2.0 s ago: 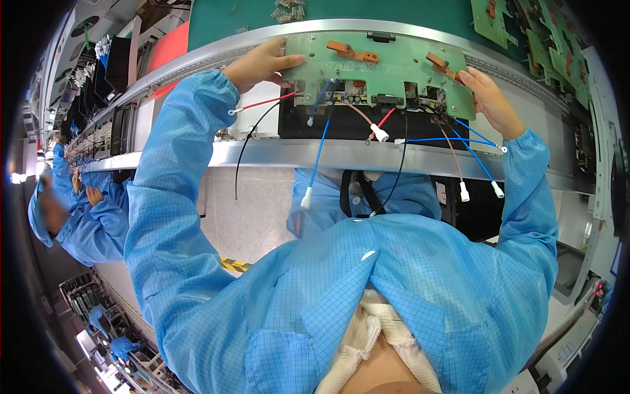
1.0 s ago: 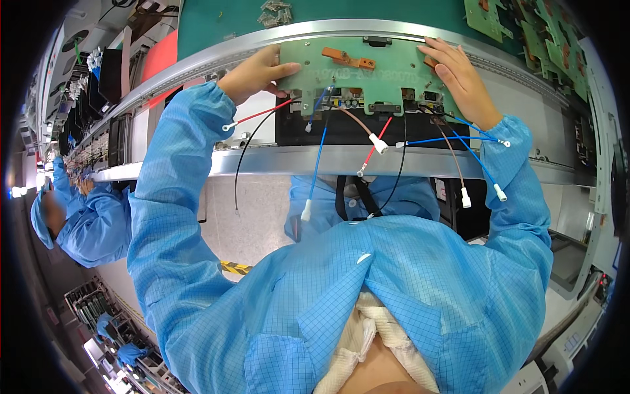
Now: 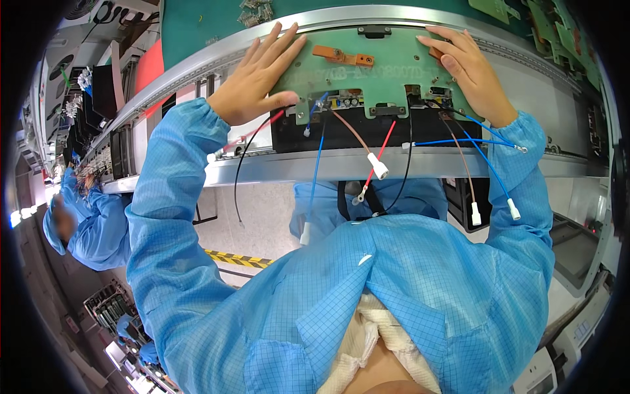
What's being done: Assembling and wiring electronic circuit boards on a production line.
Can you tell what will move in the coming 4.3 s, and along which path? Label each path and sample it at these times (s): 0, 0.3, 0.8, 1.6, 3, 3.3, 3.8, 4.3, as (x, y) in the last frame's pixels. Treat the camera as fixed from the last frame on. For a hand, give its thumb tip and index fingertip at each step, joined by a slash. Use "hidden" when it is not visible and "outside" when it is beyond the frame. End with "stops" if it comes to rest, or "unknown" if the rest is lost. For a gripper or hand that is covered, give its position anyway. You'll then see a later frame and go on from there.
green fixture plate with orange clamps: (372, 71) (378, 76) (378, 83) (392, 71) (403, 72) (402, 70) (407, 61) (416, 67)
black carrier tray with circuit boards: (369, 131) (369, 131) (369, 131) (369, 131) (369, 131) (396, 136) (396, 112) (405, 113)
bundle of blue, brown, black and red wires: (465, 144) (465, 144) (465, 144) (465, 144) (465, 144) (465, 144) (491, 133) (496, 127)
bundle of red, black, blue and brown wires: (320, 118) (320, 118) (320, 118) (320, 118) (320, 118) (320, 118) (347, 104) (341, 102)
left hand: (300, 99)/(305, 40) (303, 116)/(308, 44) (305, 111)/(311, 48) (319, 89)/(326, 42) (241, 75)/(257, 61) (209, 185)/(214, 162) (295, 116)/(283, 87) (312, 104)/(303, 77)
right hand: (445, 57)/(426, 38) (450, 63)/(432, 43) (448, 69)/(431, 50) (453, 60)/(437, 42) (511, 110)/(506, 79) (491, 126)/(501, 92) (488, 109)/(488, 94) (497, 108)/(497, 87)

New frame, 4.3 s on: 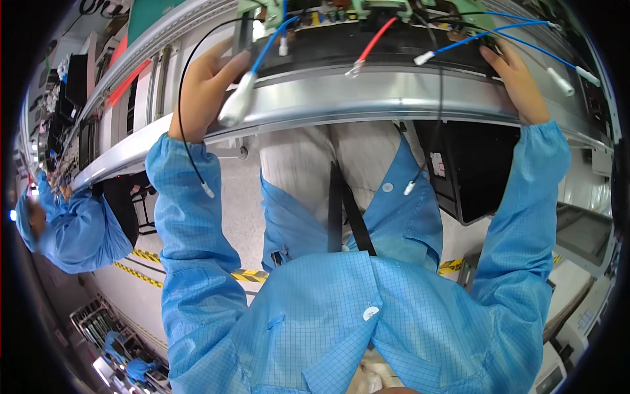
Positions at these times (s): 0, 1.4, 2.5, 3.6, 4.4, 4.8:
green fixture plate with orange clamps: (374, 3) outside (376, 4) outside (397, 1) (404, 3)
black carrier tray with circuit boards: (364, 47) (375, 51) (375, 85) (388, 83) (403, 91) (414, 96)
bundle of blue, brown, black and red wires: (487, 33) (493, 44) (495, 89) (509, 112) (512, 105) (517, 106)
bundle of red, black, blue and brown wires: (276, 34) (297, 30) (270, 33) (324, 68) (341, 47) (350, 48)
left hand: (249, 54)/(246, 36) (260, 78)/(243, 40) (211, 41)/(234, 39) (246, 16)/(259, 19) (273, 27)/(276, 37) (280, 24)/(279, 40)
right hand: (484, 48)/(478, 32) (482, 53)/(480, 48) (501, 71)/(485, 45) (515, 49)/(502, 36) (505, 56)/(495, 45) (511, 61)/(499, 51)

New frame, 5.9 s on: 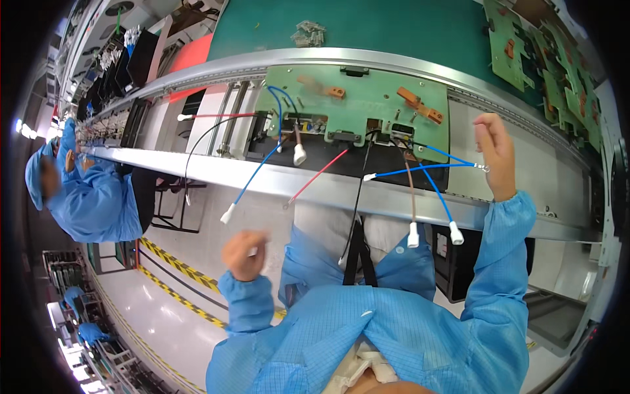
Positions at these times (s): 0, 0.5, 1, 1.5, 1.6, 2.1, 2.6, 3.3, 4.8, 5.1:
bundle of blue, brown, black and red wires: (415, 167) (435, 142) (444, 112) (431, 82) (432, 81) (440, 85) (463, 92) (456, 98) (423, 110) (431, 112)
left hand: (258, 236)/(263, 234) (398, 167)/(409, 139) (421, 111)/(429, 99) (429, 77)/(425, 77) (429, 77)/(426, 74) (430, 79)/(426, 79) (470, 96)/(460, 90) (458, 102)/(451, 96) (415, 143)/(426, 123) (419, 149)/(432, 128)
right hand: (475, 129)/(470, 127) (434, 145)/(443, 123) (440, 110)/(436, 108) (425, 89)/(422, 88) (425, 88)/(422, 88) (429, 90)/(427, 93) (446, 101)/(442, 108) (478, 110)/(476, 103) (434, 97)/(433, 98) (441, 110)/(443, 103)

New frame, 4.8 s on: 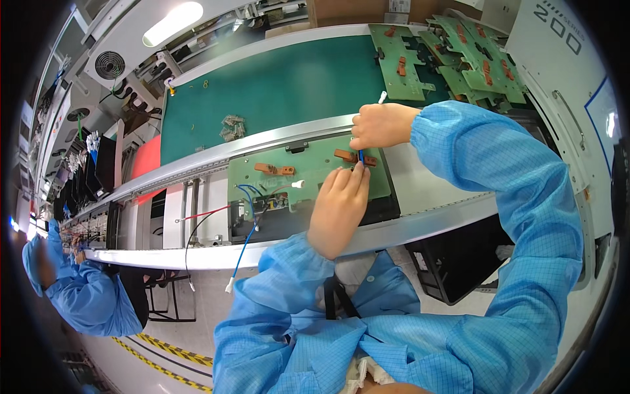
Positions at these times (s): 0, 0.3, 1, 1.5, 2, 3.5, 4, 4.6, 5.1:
bundle of blue, brown, black and red wires: (360, 156) (367, 154) (373, 153) (377, 155) (382, 147) (397, 151) (399, 147) (388, 153) (385, 156)
left hand: (358, 193)/(363, 169) (366, 196)/(371, 171) (374, 191)/(376, 162) (372, 194)/(378, 166) (380, 197)/(386, 169) (387, 225)/(386, 209) (378, 177)/(371, 169) (372, 180)/(365, 183) (355, 177)/(346, 175)
right hand: (369, 138)/(368, 139) (378, 148)/(378, 141) (377, 149)/(361, 142) (380, 148)/(365, 144) (399, 160)/(393, 154) (400, 98)/(394, 85) (397, 102)/(392, 85) (388, 110)/(382, 94) (385, 109)/(376, 104)

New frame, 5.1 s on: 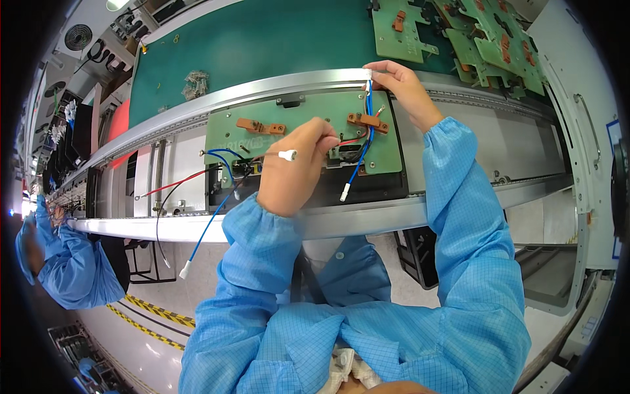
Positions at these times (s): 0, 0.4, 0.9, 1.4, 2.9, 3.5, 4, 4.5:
bundle of blue, brown, black and red wires: (369, 124) (402, 124) (388, 120) (388, 120) (432, 131) (434, 126) (433, 120) (433, 120)
bundle of red, black, blue and brown wires: (228, 171) (228, 171) (228, 171) (228, 171) (228, 171) (228, 171) (228, 171) (322, 163)
left hand: (337, 141)/(328, 138) (370, 147)/(359, 139) (364, 179)/(369, 147) (311, 293)/(321, 286) (178, 275)/(185, 275) (176, 260)/(182, 259) (273, 188)/(276, 137) (314, 161)/(313, 151)
right hand: (376, 74)/(367, 68) (408, 81)/(391, 78) (432, 76)/(419, 80) (411, 160)/(388, 160) (447, 94)/(444, 91) (442, 99)/(437, 94) (500, 164)/(497, 150) (353, 178)/(376, 121)

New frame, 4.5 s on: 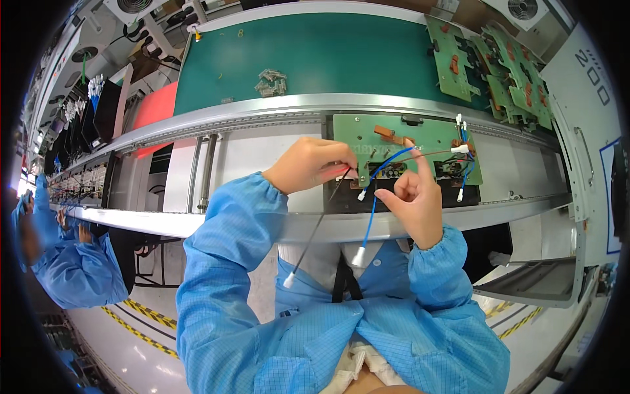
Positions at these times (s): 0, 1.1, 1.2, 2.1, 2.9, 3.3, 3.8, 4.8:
bundle of red, black, blue and brown wires: (372, 175) (400, 151) (402, 150) (405, 150) (409, 141) (403, 133) (402, 126) (392, 106)
left hand: (350, 173)/(350, 164) (380, 152)/(372, 142) (378, 152)/(373, 142) (372, 156)/(365, 140) (409, 132)/(403, 133) (400, 119)/(394, 117) (398, 122)/(391, 113) (379, 110)/(363, 84)
right hand: (384, 193)/(409, 141) (396, 157)/(390, 155) (396, 155)/(390, 153) (388, 152)/(388, 149) (391, 159)/(393, 162) (391, 148)/(392, 153) (392, 142)/(402, 151) (378, 126)/(380, 125)

